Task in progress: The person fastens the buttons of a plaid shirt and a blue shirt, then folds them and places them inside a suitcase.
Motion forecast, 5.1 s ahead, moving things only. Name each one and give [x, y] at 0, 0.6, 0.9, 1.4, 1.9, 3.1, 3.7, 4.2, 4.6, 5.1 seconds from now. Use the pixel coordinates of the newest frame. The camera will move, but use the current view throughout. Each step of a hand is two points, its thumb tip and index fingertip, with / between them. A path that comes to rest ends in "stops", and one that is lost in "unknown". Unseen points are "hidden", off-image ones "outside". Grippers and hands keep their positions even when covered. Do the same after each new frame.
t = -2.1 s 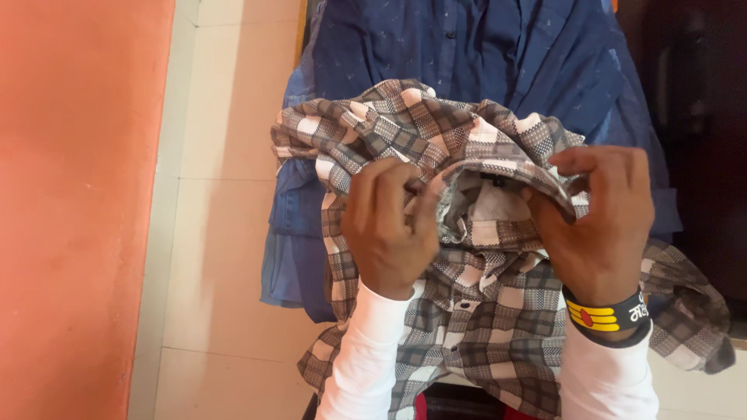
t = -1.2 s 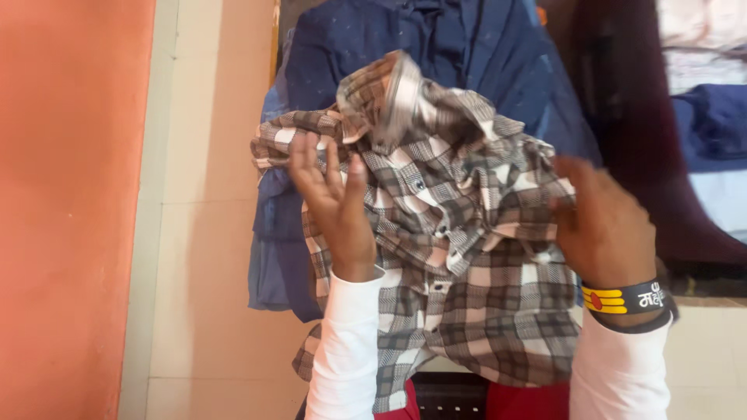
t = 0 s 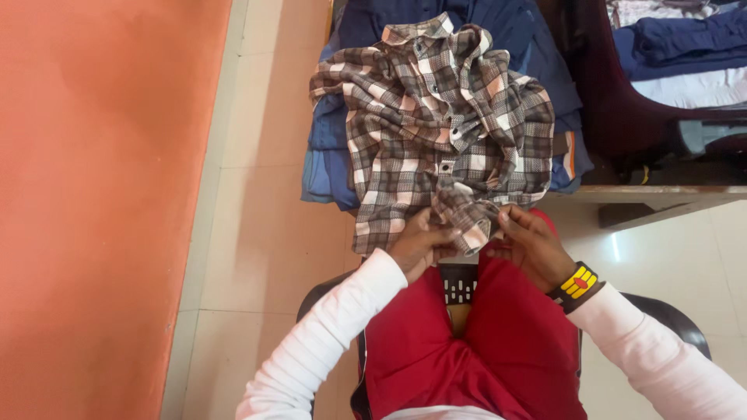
left hand: [459, 232]/[450, 209] [454, 249]/[439, 210] [429, 219]/[417, 203] [457, 245]/[463, 239] [462, 262]/[465, 249] [460, 263]/[463, 252] [465, 261]/[473, 256] [463, 263]/[469, 254] stops
right hand: [505, 217]/[495, 220] [487, 241]/[484, 228] [515, 227]/[514, 216] [485, 259]/[478, 237] [486, 264]/[476, 241] [473, 263]/[478, 247] [479, 263]/[479, 247] [479, 262]/[482, 246] [475, 271]/[478, 255] [478, 265]/[478, 248]

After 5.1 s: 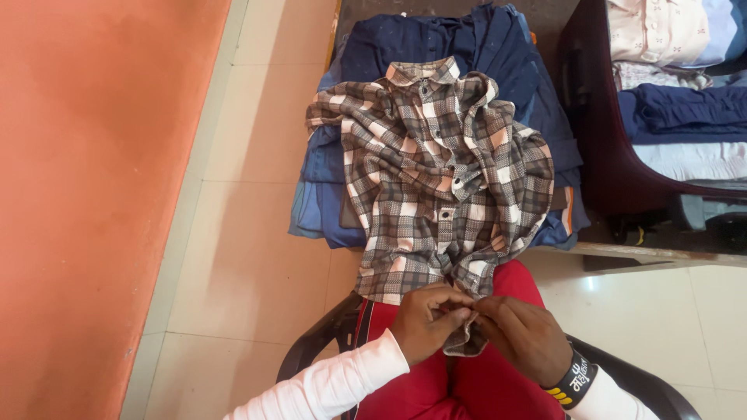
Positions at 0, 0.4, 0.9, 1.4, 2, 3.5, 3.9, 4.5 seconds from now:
plaid shirt: [445, 181] [445, 181] [446, 181] [446, 182] [446, 183] [460, 204] [439, 182] [429, 183]
left hand: [463, 313]/[470, 305] [463, 316]/[466, 321] [465, 319]/[469, 309] [466, 329]/[479, 307] [458, 325]/[467, 312] [308, 135]/[303, 143] [321, 113]/[305, 88] [430, 257]/[427, 241]
right hand: [479, 323]/[481, 306] [483, 344]/[472, 323] [502, 337]/[482, 315] [491, 325]/[480, 307] [491, 343]/[478, 314] [501, 328]/[499, 321] [494, 341]/[488, 325] [465, 288]/[460, 263]

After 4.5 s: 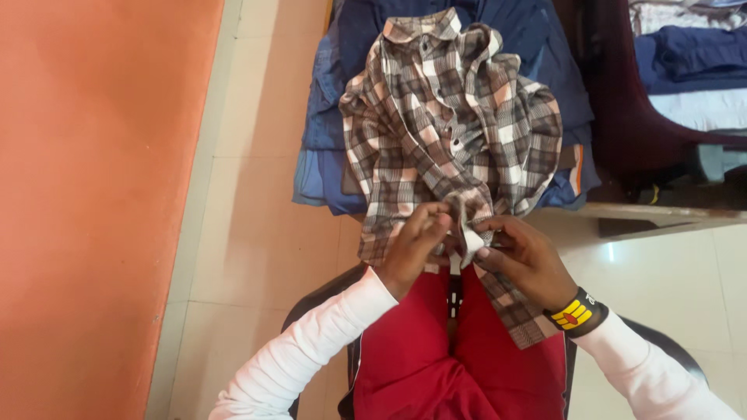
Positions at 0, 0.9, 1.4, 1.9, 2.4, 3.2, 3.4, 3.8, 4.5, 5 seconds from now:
plaid shirt: [447, 146] [458, 141] [459, 144] stops
left hand: [447, 223]/[444, 207] [463, 257]/[460, 209] [472, 264]/[468, 245] [467, 256]/[463, 247] [465, 268]/[482, 244] [467, 272]/[478, 258] [465, 271]/[475, 263] [469, 275]/[478, 265] [475, 280]/[482, 274] [483, 286]/[488, 273]
right hand: [484, 254]/[479, 229] [498, 256]/[517, 212] [504, 246]/[526, 237] [494, 267]/[489, 249] [501, 270]/[494, 257] [505, 272]/[490, 261] [497, 274]/[488, 264] [488, 279]/[492, 265] [485, 286]/[493, 271] [494, 276]/[509, 270]

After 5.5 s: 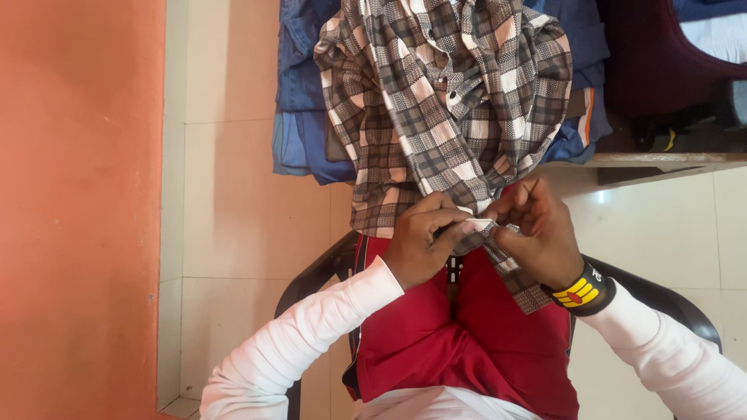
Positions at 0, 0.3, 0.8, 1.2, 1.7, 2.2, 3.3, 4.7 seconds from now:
plaid shirt: [442, 100] [443, 101] [442, 99] [443, 100] [443, 102] [441, 95] [405, 97] outside
left hand: [468, 227]/[471, 220] [458, 214]/[462, 212] [474, 240]/[464, 220] [466, 222]/[458, 214] [471, 228]/[471, 219] [452, 212]/[454, 209] [406, 163]/[414, 162] outside
right hand: [495, 230]/[515, 204] [493, 221]/[511, 198] [487, 227]/[508, 210] [488, 225]/[510, 212] [485, 230]/[503, 216] [494, 216]/[507, 197] [441, 232]/[447, 168] outside

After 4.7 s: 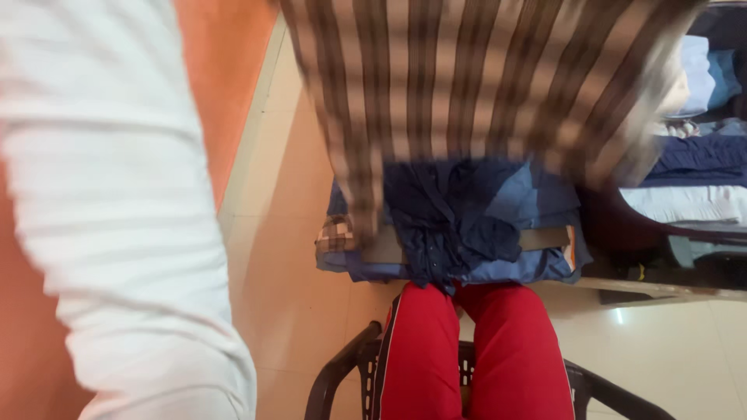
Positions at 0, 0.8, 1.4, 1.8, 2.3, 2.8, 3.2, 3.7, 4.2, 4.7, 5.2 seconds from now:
plaid shirt: [479, 76] [466, 186] [469, 187] [457, 183] [452, 188] [452, 167] [453, 153] [452, 150] [458, 154] [461, 155] [454, 158]
left hand: [161, 18]/[171, 11] [287, 319]/[287, 329] [358, 201]/[347, 190] [327, 253]/[333, 256] [306, 289]/[311, 297] [270, 214]/[282, 212] [311, 195]/[311, 194] [346, 266]/[347, 269] [352, 250]/[360, 250] [378, 175]/[374, 162] [369, 151]/[360, 156]
right hand: [653, 150]/[650, 136] [577, 288]/[574, 275] [571, 297]/[569, 280] [578, 305]/[578, 288] [586, 310]/[603, 305] [614, 221]/[623, 223] [561, 191]/[580, 162] [433, 287]/[432, 273] [415, 297]/[404, 285] [421, 329]/[411, 305] [562, 186]/[569, 167]

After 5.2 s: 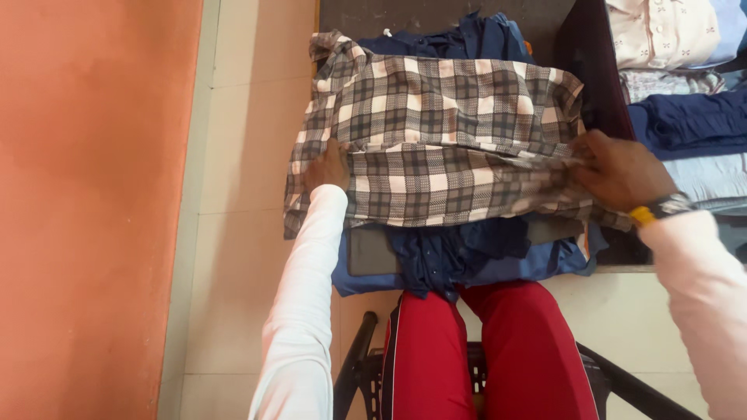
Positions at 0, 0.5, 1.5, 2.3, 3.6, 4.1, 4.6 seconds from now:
plaid shirt: [444, 145] [445, 139] [443, 190] [438, 195] [450, 219] [438, 221] [470, 241]
left hand: [346, 144]/[336, 150] [345, 221]/[355, 189] [338, 263]/[336, 235] [274, 109]/[281, 109] [297, 167]/[295, 177] [276, 157]/[253, 135] [403, 242]/[402, 211]
right hand: [572, 169]/[578, 146] [551, 212]/[541, 180] [573, 235]/[553, 208] [593, 165]/[597, 161] [571, 223]/[574, 206] [558, 244]/[565, 209] [555, 247]/[551, 199]

